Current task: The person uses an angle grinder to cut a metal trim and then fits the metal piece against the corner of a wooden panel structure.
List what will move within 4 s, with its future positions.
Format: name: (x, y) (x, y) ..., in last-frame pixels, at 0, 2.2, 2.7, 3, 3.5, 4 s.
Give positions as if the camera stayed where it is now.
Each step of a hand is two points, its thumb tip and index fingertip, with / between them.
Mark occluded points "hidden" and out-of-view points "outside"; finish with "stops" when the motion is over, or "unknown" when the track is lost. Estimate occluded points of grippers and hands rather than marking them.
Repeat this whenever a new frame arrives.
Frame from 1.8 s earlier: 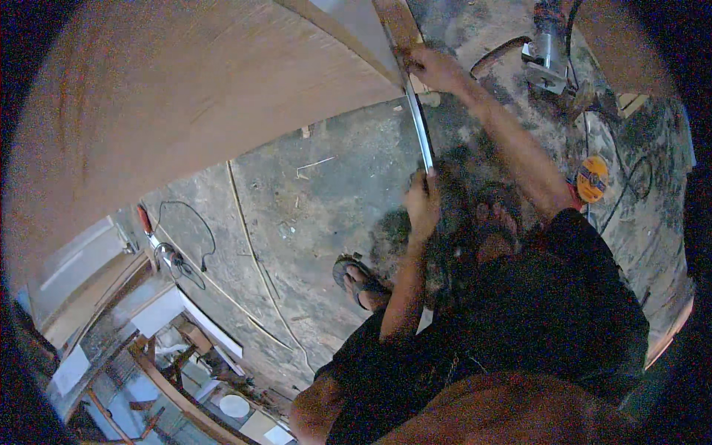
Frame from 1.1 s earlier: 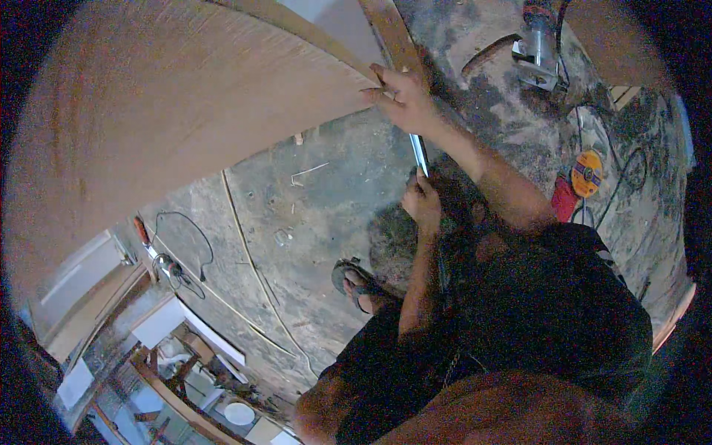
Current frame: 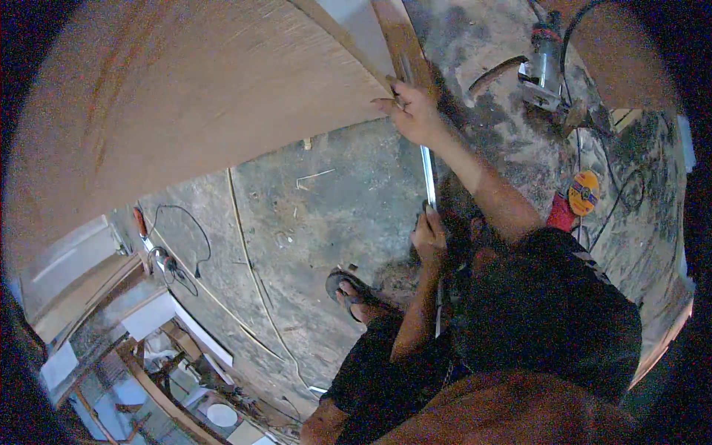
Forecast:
long silver metal trim strip: (431, 189) (429, 168) (424, 164) stops
left hand: (431, 209)/(433, 213) (431, 190)/(433, 195) (421, 194)/(425, 201) (430, 193)/(424, 197) stops
right hand: (375, 103)/(377, 82) (397, 37)/(403, 23) (370, 34)/(371, 15) (420, 4)/outside (376, 35)/(377, 16) (412, 48)/(415, 26)

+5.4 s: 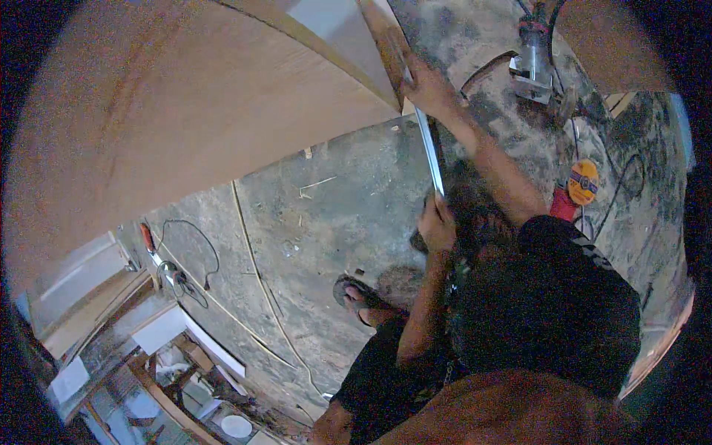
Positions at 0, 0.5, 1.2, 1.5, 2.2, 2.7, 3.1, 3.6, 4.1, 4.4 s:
long silver metal trim strip: (437, 180) (404, 140) (403, 139) (417, 129) (412, 134) (415, 151) (431, 184) (441, 199) (427, 190) (422, 184)
left hand: (439, 196)/(436, 192) (406, 139)/(411, 148) (403, 143)/(410, 153) (412, 139)/(417, 147) (410, 143)/(412, 150) (415, 164)/(415, 169) (437, 211)/(434, 208) (445, 223)/(442, 221) (434, 213)/(436, 216) (426, 207)/(430, 210)
right hand: (399, 81)/(407, 73) (379, 43)/(374, 25) (392, 36)/(371, 34) (372, 37)/(367, 25) (348, 33)/(357, 5) (386, 78)/(386, 53) (409, 112)/(411, 81) (423, 129)/(427, 98) (407, 126)/(407, 99) (403, 121)/(399, 98)

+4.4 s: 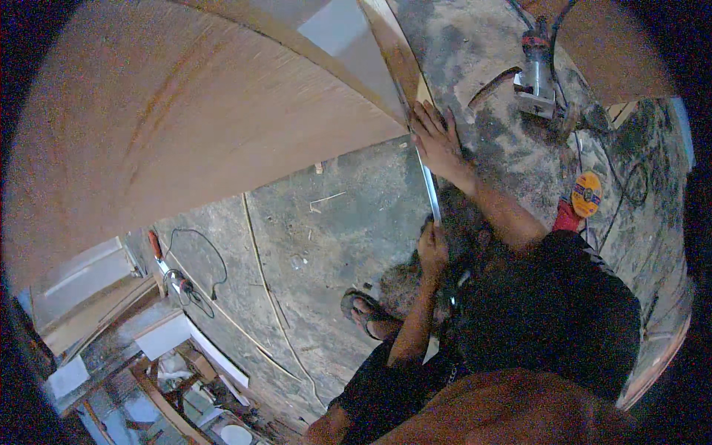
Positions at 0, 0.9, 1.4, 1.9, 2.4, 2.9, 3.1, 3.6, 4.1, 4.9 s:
long silver metal trim strip: (434, 200) (433, 188) (433, 189) (428, 180) (435, 188) (434, 197) (438, 192) (434, 195) (437, 214) (460, 225)
left hand: (437, 222)/(441, 225) (436, 207)/(443, 221) (435, 207)/(442, 225) (429, 202)/(438, 214) (438, 213)/(438, 217) (439, 226)/(446, 233) (439, 221)/(447, 230) (439, 228)/(446, 234) (444, 261)/(447, 264) (456, 268)/(457, 272)
right hand: (418, 138)/(413, 115) (419, 123)/(414, 108) (409, 91)/(402, 72) (399, 91)/(394, 73) (406, 90)/(401, 72) (401, 92)/(397, 75) (401, 91)/(404, 74) (406, 89)/(403, 72) (411, 91)/(405, 73) (439, 107)/(443, 86)

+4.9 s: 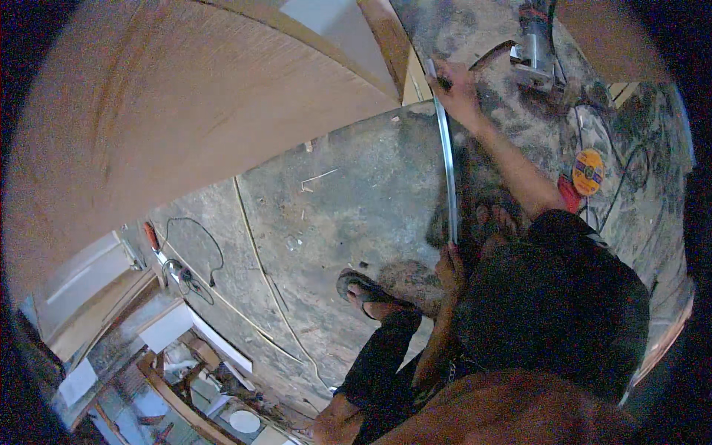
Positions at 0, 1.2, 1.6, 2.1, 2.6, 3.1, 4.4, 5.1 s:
long silver metal trim strip: (453, 200) (433, 199) (420, 195) (432, 194) (429, 183) (431, 189) stops
left hand: (451, 245)/(452, 248) (436, 236)/(436, 236) (433, 236)/(435, 234) (440, 232)/(435, 234) (435, 175)/(416, 148) (431, 171)/(418, 142) stops
right hand: (425, 78)/(429, 56) (403, 102)/(402, 90) (361, 39)/(359, 11) (359, 49)/(351, 39) (402, 96)/(400, 83) (423, 88)/(416, 68) (420, 109)/(413, 92) (431, 107)/(425, 79)

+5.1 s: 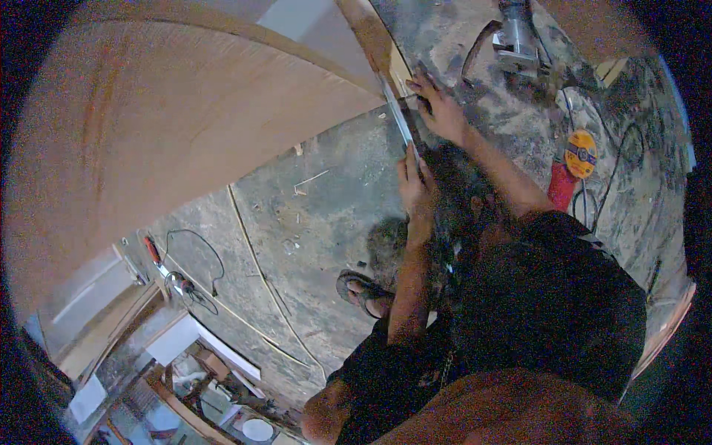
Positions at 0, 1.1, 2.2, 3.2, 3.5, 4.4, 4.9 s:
left hand: (424, 160)/(410, 140) (412, 131)/(401, 117) (424, 162)/(405, 142) (425, 166)/(404, 146) (425, 163)/(405, 144) (429, 180)/(412, 162) (428, 178)/(411, 160)
right hand: (422, 101)/(414, 74) (395, 88)/(388, 75) (397, 110)/(391, 86) (395, 108)/(391, 93) (394, 105)/(390, 90) (409, 115)/(399, 91) (402, 106)/(403, 78)

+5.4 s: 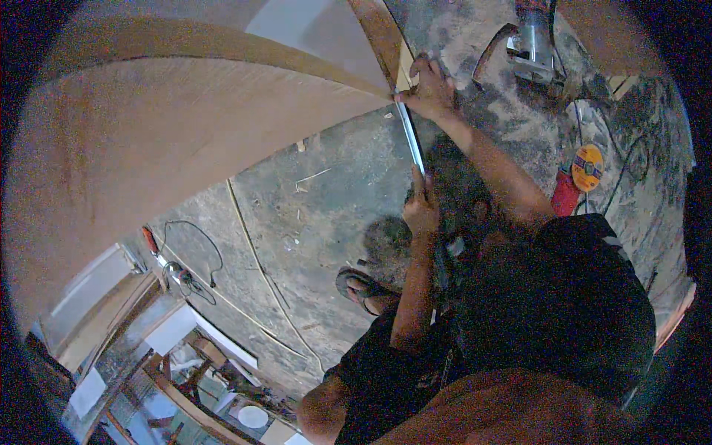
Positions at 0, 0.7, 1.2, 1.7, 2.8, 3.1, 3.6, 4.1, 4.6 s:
long silver metal trim strip: (428, 191) (431, 191) (435, 189) (434, 189) (433, 183) (424, 181) (429, 174) (428, 171) (424, 164)
left hand: (433, 182)/(415, 163) (433, 182)/(416, 163) (429, 166)/(413, 146) (423, 161)/(414, 145) (415, 138)/(405, 126) (407, 125)/(400, 115) (408, 116)/(400, 107) (404, 107)/(396, 108) (429, 181)/(425, 178)
right hand: (400, 96)/(415, 69) (400, 98)/(413, 69) (400, 83)/(411, 69) (404, 81)/(416, 69) (394, 66)/(402, 39) (395, 58)/(395, 37) (384, 48)/(392, 29) (393, 46)/(397, 28) (395, 43)/(398, 30)

